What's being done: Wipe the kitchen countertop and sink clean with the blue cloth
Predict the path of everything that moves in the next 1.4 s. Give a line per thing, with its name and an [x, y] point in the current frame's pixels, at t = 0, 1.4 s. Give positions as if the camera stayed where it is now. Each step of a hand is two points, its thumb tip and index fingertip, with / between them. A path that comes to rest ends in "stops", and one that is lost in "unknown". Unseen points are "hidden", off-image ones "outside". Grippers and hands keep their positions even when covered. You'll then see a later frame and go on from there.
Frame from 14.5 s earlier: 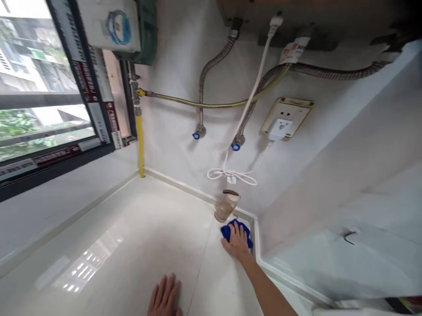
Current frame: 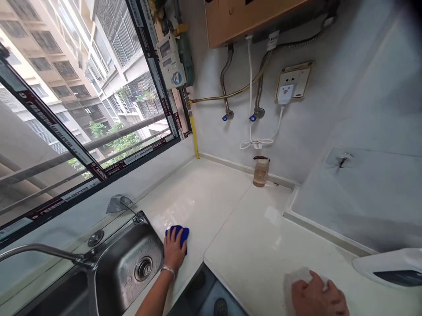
blue cloth: [177, 238] [206, 234]
left hand: [183, 241]/[182, 230] [215, 242]/[215, 228]

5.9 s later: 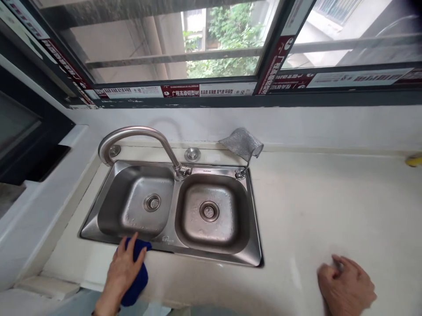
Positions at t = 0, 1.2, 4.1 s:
blue cloth: [134, 270] [126, 262] [126, 262]
curved steel faucet spout: [135, 132] [180, 141] [174, 157]
left hand: [140, 244]/[134, 231] [177, 148]/[193, 145] [176, 240]/[176, 248]
right hand: [330, 269]/[336, 256] [335, 268]/[331, 257] [207, 223]/[202, 222]

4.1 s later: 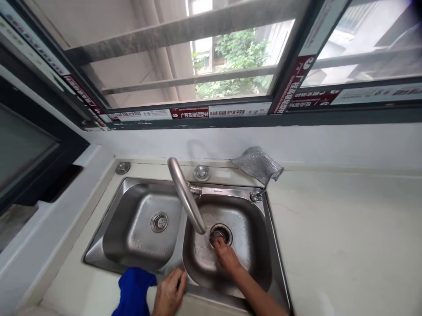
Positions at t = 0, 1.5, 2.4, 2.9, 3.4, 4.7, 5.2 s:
metal sink strainer basket: [220, 235] [218, 264] [236, 261] [200, 243] [254, 271] [212, 255] [260, 252]
left hand: [184, 274]/[184, 283] [217, 266]/[221, 245] [206, 252]/[206, 246] [196, 244]/[195, 240] [200, 245]/[200, 242] [193, 241]/[192, 238] unknown
right hand: [220, 251]/[213, 248] [221, 253]/[225, 236] [244, 259]/[237, 238] [205, 241]/[210, 224] [270, 269]/[252, 243] [220, 245]/[224, 223] [259, 242]/[268, 224]

